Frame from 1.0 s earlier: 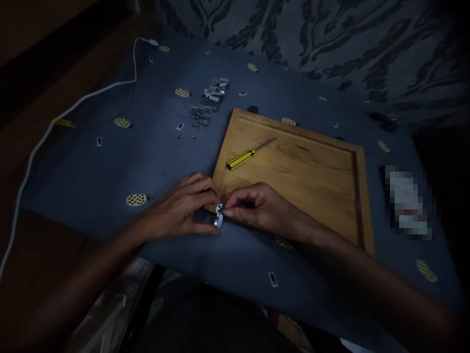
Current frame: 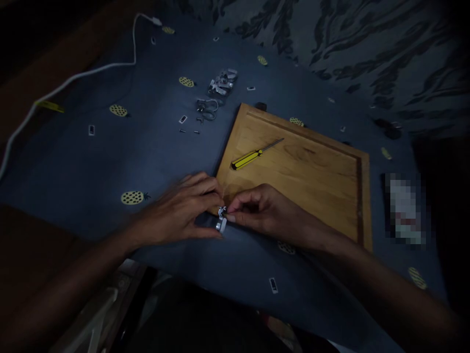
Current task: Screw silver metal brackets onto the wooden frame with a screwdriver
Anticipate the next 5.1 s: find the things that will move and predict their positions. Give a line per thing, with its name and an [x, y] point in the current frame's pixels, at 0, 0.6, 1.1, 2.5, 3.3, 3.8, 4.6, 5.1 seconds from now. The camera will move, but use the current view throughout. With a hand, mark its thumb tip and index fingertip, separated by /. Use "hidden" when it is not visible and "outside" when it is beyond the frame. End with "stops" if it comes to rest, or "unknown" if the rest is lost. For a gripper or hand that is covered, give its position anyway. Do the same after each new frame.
yellow and black screwdriver: [255, 155] [255, 155] [255, 155] [255, 155] [255, 155] [255, 155] [348, 180] [302, 208]
right hand: [216, 221]/[227, 223] [218, 222]/[231, 223] [217, 224]/[229, 223] [216, 223]/[227, 217] [211, 221]/[229, 220] [225, 210]/[236, 214] [352, 175]/[375, 167] [322, 209]/[338, 203]

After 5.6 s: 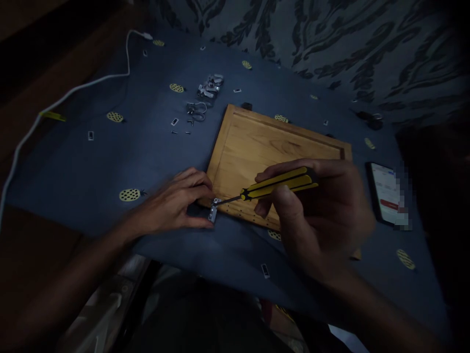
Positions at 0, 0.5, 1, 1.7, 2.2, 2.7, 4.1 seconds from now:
yellow and black screwdriver: [267, 187] [262, 189] [256, 193] [243, 193] [240, 189] [244, 190] [253, 195]
right hand: [272, 185]/[285, 179] [257, 191]/[270, 184] [236, 192]/[244, 188] [217, 200]/[229, 186] [206, 206]/[230, 192] [212, 208]/[233, 186] [226, 202]/[250, 189]

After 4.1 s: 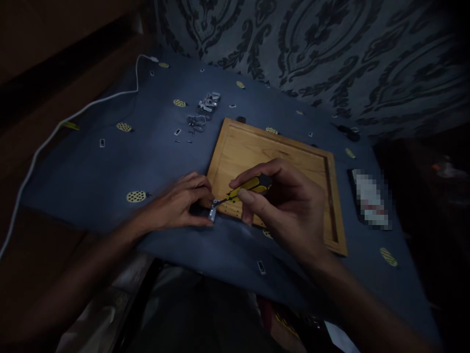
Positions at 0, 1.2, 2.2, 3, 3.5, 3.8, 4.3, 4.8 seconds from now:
yellow and black screwdriver: [246, 188] [271, 190] [252, 189] [246, 189] [263, 190] [257, 193] [252, 193] [247, 199]
right hand: [226, 194]/[244, 186] [259, 186]/[266, 184] [238, 189]/[245, 187] [223, 194]/[235, 189] [247, 188]/[248, 186] [243, 192]/[244, 191] [237, 194]/[240, 192] [226, 200]/[236, 193]

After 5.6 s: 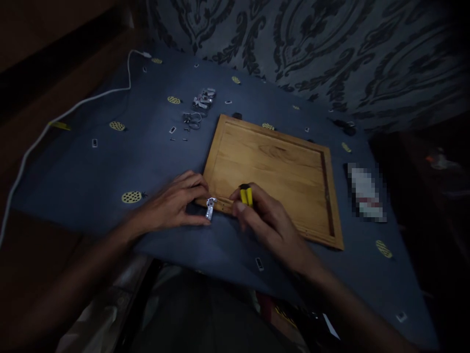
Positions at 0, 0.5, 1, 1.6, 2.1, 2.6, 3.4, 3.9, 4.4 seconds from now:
yellow and black screwdriver: [246, 197] [227, 215] [221, 220] [221, 219] [281, 184] [258, 191] [245, 189] [241, 185] [259, 191]
right hand: [236, 201]/[234, 209] [225, 216]/[210, 200] [229, 215]/[212, 200] [227, 219]/[211, 200] [277, 180]/[259, 169] [252, 189]/[244, 185] [228, 188]/[232, 188] [223, 189]/[231, 190] [243, 192]/[245, 187]

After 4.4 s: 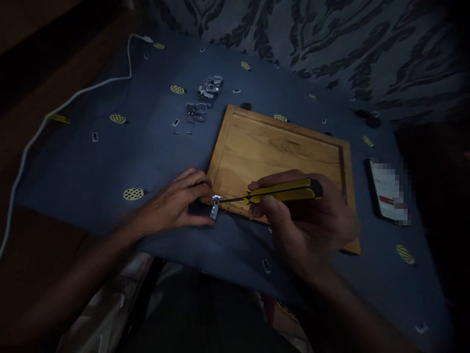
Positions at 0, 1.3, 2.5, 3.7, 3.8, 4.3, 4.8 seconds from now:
yellow and black screwdriver: [272, 193] [250, 192] [279, 203] [252, 181] [253, 183] [251, 187] [281, 193]
right hand: [253, 194]/[256, 189] [237, 198]/[236, 173] [284, 197]/[277, 195] [226, 189]/[239, 187] [224, 189]/[241, 189] [230, 194]/[236, 188] [259, 189]/[267, 194]

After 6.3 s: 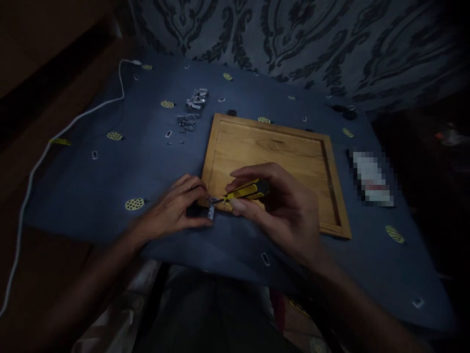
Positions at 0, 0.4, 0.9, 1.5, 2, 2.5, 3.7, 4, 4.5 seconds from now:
right hand: [225, 197]/[229, 185] [214, 202]/[233, 202] [225, 205]/[222, 193] [241, 190]/[245, 189] [235, 188]/[241, 187] [224, 194]/[221, 184] [229, 193]/[238, 190] [221, 198]/[231, 188] [216, 201]/[228, 193]

